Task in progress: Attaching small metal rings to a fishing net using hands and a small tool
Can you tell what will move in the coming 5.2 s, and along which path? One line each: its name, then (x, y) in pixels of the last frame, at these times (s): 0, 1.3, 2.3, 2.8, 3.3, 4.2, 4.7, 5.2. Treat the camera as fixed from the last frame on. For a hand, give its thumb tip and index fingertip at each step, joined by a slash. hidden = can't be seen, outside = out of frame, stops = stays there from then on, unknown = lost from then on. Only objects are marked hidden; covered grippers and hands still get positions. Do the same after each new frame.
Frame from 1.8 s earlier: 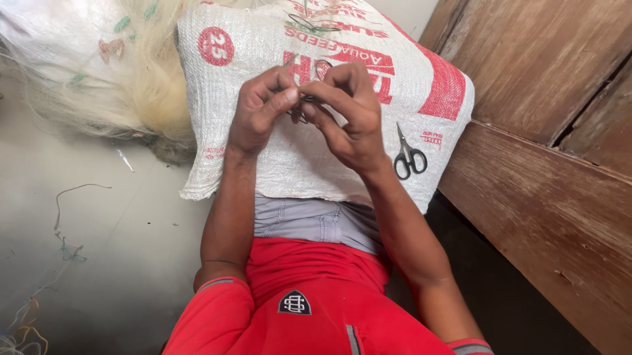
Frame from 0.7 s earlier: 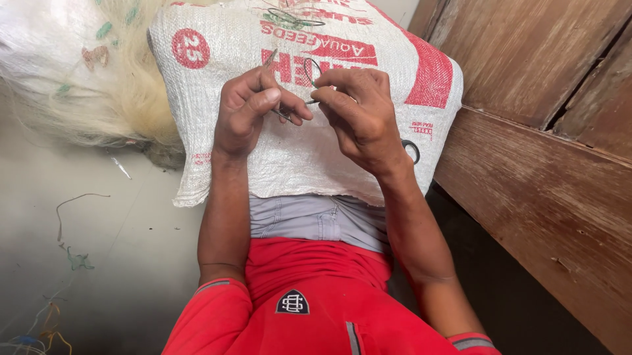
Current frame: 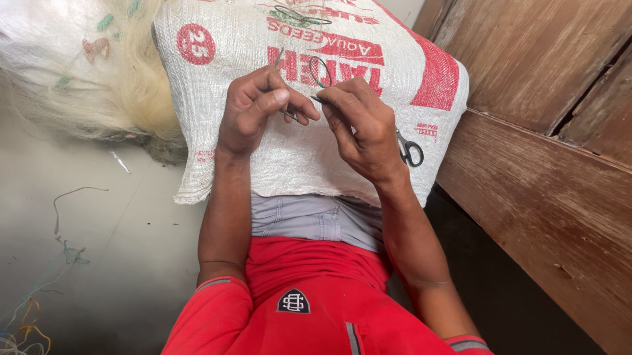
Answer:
black netting needle: (322, 100) (367, 109) (373, 101) (403, 108) (395, 180) (377, 164) (378, 149) (337, 119)
small silver scissors: (282, 91) (285, 86) (282, 94) (282, 98) (282, 95) (289, 101) (283, 84) (271, 78)
left hand: (283, 96)/(282, 104) (286, 88)/(283, 96) (281, 97)/(278, 103) (282, 96)/(278, 111) (287, 99)/(284, 109) (299, 110)/(281, 99) (292, 102)/(269, 93) (297, 97)/(271, 92)
right hand: (327, 109)/(320, 95) (362, 114)/(369, 103) (354, 96)/(353, 92) (385, 97)/(379, 103) (374, 172)/(369, 174) (364, 166)/(357, 162) (362, 147)/(357, 144) (341, 126)/(329, 105)

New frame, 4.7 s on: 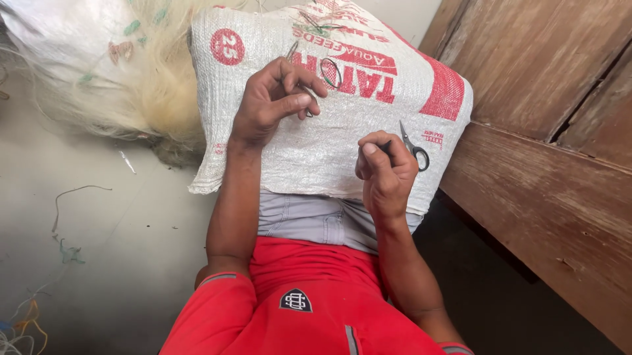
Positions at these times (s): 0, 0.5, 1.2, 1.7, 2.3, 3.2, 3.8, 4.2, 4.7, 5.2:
black netting needle: (383, 149) (347, 118) (330, 90) (327, 81) (325, 82) (288, 91) (305, 23) (326, 40) (345, 55) (328, 80)
metal ring with green tie: (331, 73) (331, 65) (330, 56) (333, 61) (327, 59) (320, 72) (316, 80) (308, 80) (317, 72) (322, 72)
small silver scissors: (299, 84) (289, 78) (286, 70) (294, 73) (290, 72) (286, 82) (283, 89) (277, 93) (279, 78) (281, 80)
left hand: (306, 100)/(286, 91) (311, 98)/(288, 91) (311, 99)/(290, 91) (309, 99)/(292, 86) (309, 95)/(293, 83) (309, 107)/(296, 99) (302, 115)/(274, 95) (303, 120)/(276, 104) (305, 111)/(271, 93) (309, 115)/(275, 96)
right hand: (369, 146)/(363, 143) (351, 125)/(341, 104) (332, 102)/(328, 83) (331, 86)/(339, 66) (326, 87)/(334, 67) (296, 65)/(301, 56) (283, 32)/(276, 14) unknown

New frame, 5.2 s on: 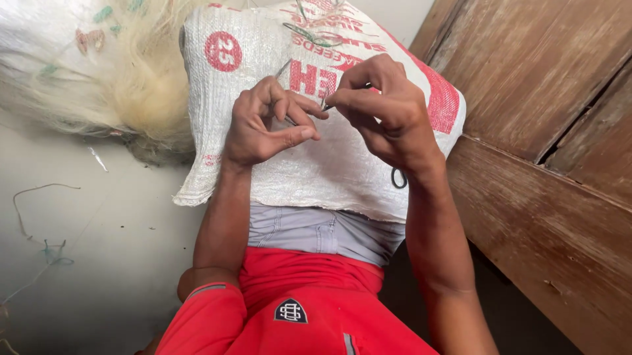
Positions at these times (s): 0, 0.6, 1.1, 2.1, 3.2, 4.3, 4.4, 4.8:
black netting needle: (333, 105) (332, 114) (324, 117) hidden (381, 89) (389, 139) (391, 134) (384, 149)
metal ring with green tie: (325, 94) (322, 104) (322, 105) (315, 104) (334, 101) stops
left hand: (310, 137)/(275, 118) (314, 140)/(281, 120) (315, 139)/(285, 120) (313, 135)/(282, 119) (316, 130)/(288, 115) stops
right hand: (341, 108)/(326, 103) (338, 112)/(337, 116) (329, 117)/(329, 119) (343, 113)/(345, 95) (361, 101)/(355, 99) (370, 149)/(362, 148) (374, 144)/(365, 143) (368, 161)/(360, 159)

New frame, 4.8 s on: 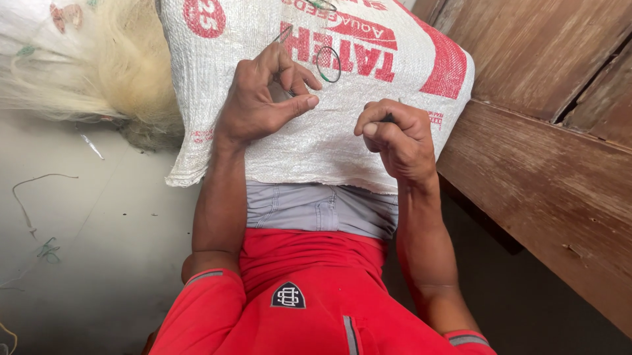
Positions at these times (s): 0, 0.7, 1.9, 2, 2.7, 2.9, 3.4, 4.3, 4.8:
black netting needle: (388, 118) (384, 91) (278, 160) (280, 158) (331, 79) (327, 78) (328, 82) (319, 87) (309, 92)
small silver scissors: (283, 71) (273, 72) (282, 76) (279, 76) (279, 70) (278, 71) (278, 72) (281, 77) (274, 57)
left hand: (315, 105)/(285, 89) (304, 100)/(274, 87) (306, 108)/(285, 86) (303, 98)/(284, 85) (305, 86)/(287, 77) (303, 86)/(285, 76) (302, 88)/(282, 78) (303, 92)/(286, 80) (289, 84)/(291, 30)
right hand: (371, 132)/(362, 130) (366, 86)/(358, 87) (268, 151)/(266, 139) (272, 150)/(269, 136) (343, 81)/(330, 69) (336, 78)/(327, 71) (334, 81)/(329, 75) (327, 85)/(327, 82) (318, 94)/(313, 79)

